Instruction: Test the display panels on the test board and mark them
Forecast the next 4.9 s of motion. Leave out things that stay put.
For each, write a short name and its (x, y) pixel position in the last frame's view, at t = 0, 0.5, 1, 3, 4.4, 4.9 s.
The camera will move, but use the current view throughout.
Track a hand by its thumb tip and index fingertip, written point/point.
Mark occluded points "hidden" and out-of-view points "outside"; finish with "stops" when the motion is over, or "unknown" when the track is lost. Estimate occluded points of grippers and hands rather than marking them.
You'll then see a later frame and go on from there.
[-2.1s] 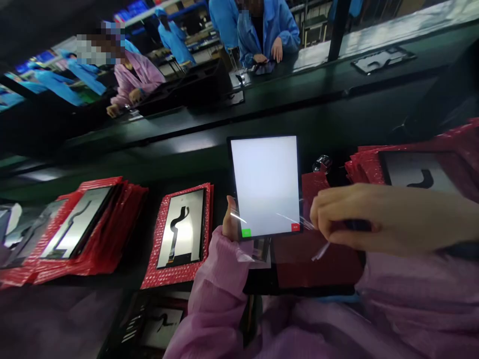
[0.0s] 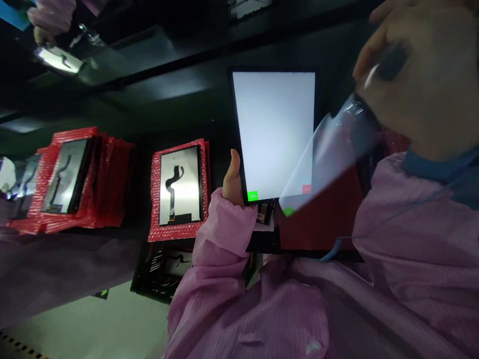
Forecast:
display panel with ribbon cable: (273, 135) (286, 151) (309, 153) (343, 157) (316, 165) (316, 181)
clear protective film: (329, 155) (288, 148) hidden hidden hidden hidden
small taped test board: (264, 213) (264, 213) hidden (258, 200) (262, 199) (257, 202)
left hand: (232, 148)/(257, 141) (248, 147)/(266, 152) (300, 133)/(318, 142) (280, 226)/(280, 209) (259, 178)/(260, 170) (277, 222)/(279, 208)
right hand: (345, 79)/(340, 82) (309, 65)/(307, 55) (306, 93)/(321, 92) (382, 98)/(363, 74) (349, 84)/(322, 57) unknown

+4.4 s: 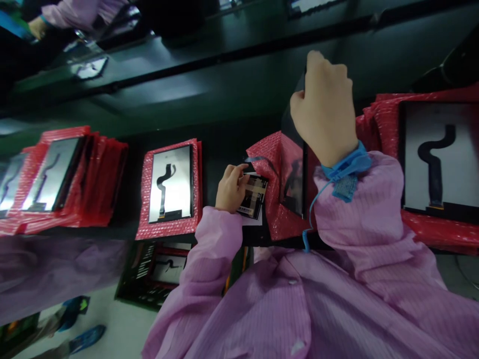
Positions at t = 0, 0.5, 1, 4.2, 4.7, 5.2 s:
display panel with ribbon cable: (294, 160) (295, 174) (296, 188) hidden hidden (129, 177)
red bubble-wrap sleeve: (275, 189) (275, 189) (341, 188) hidden hidden (162, 189)
small silver stamp: hidden hidden (336, 118) (317, 124) stops
left hand: (246, 175)/(248, 167) (261, 212)/(264, 201) (275, 229)/(269, 211) unknown

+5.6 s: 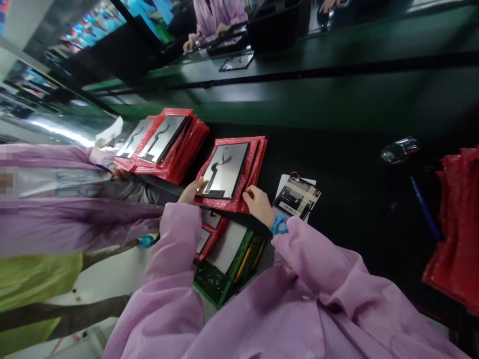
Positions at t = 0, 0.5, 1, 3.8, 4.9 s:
display panel with ribbon cable: (225, 171) (219, 169) (213, 159) (219, 163) (213, 155)
red bubble-wrap sleeve: (228, 177) (222, 175) (217, 167) (226, 167) (217, 162)
display panel on red bubble wrap: hidden hidden hidden (252, 170) (312, 173)
display panel on red bubble wrap: (237, 174) (235, 172) (234, 171) (214, 182) hidden
left hand: (206, 178)/(203, 180) (206, 177)/(197, 182) (192, 169)/(197, 169) (194, 165)/(199, 167) (194, 170)/(201, 170)
right hand: (244, 193)/(246, 197) (230, 193)/(233, 193) (247, 192)/(243, 184) (243, 173)/(248, 172) (334, 183)/(335, 183)

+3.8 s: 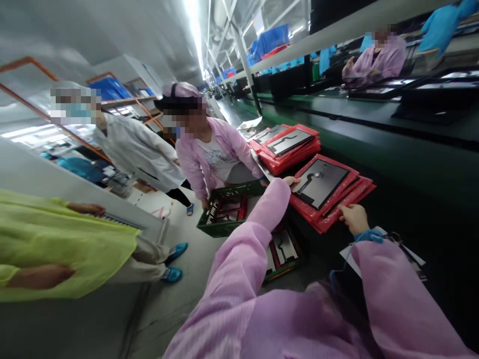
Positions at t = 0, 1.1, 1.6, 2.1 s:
display panel with ribbon cable: (319, 182) (323, 174) (325, 185) (327, 196)
red bubble-wrap sleeve: (322, 187) (322, 181) (323, 190) (325, 199)
display panel on red bubble wrap: (346, 204) (478, 259) outside outside
right hand: (337, 201)/(339, 203) outside outside outside

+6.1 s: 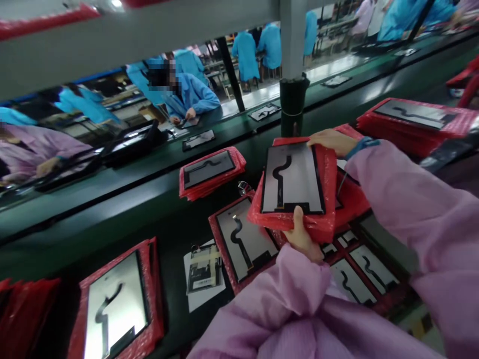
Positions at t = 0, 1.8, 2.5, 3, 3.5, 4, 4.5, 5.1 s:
small taped test board: (204, 268) (204, 268) (204, 268) (204, 268) (204, 267) (205, 280) (207, 273) (210, 267)
stack of panels in red sleeves: (293, 184) (307, 191) stops
right hand: (303, 143)/(307, 152) (330, 226)/(349, 197) (274, 269)/(269, 248) (245, 240)/(250, 229) (234, 227)/(233, 228) (222, 243)/(221, 243) (218, 244)/(219, 249) (214, 257)/(220, 251)

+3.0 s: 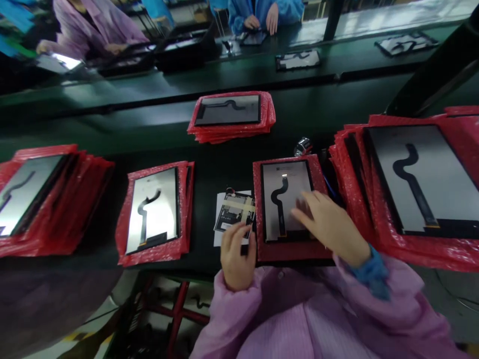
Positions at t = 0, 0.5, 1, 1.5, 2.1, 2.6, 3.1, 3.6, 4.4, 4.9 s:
small taped test board: (236, 212) (235, 214) (233, 226) (237, 220) (242, 217) (242, 212) (249, 207) (254, 208) stops
left hand: (253, 234)/(252, 225) (245, 231)/(219, 213) (237, 247)/(217, 220) (239, 240)/(221, 213) (256, 236)/(231, 200) (251, 224)/(230, 192) (257, 224)/(248, 191) (258, 225)/(254, 197) (258, 225)/(256, 202) (258, 225)/(256, 203)
right hand: (294, 211)/(300, 200) (280, 189)/(278, 190) (265, 201)/(262, 201) (262, 201)/(259, 205) (250, 211)/(256, 207) (259, 206)/(254, 207) (268, 200)/(275, 204) (269, 200)/(273, 205) (265, 206)/(270, 211) (265, 205)/(270, 210)

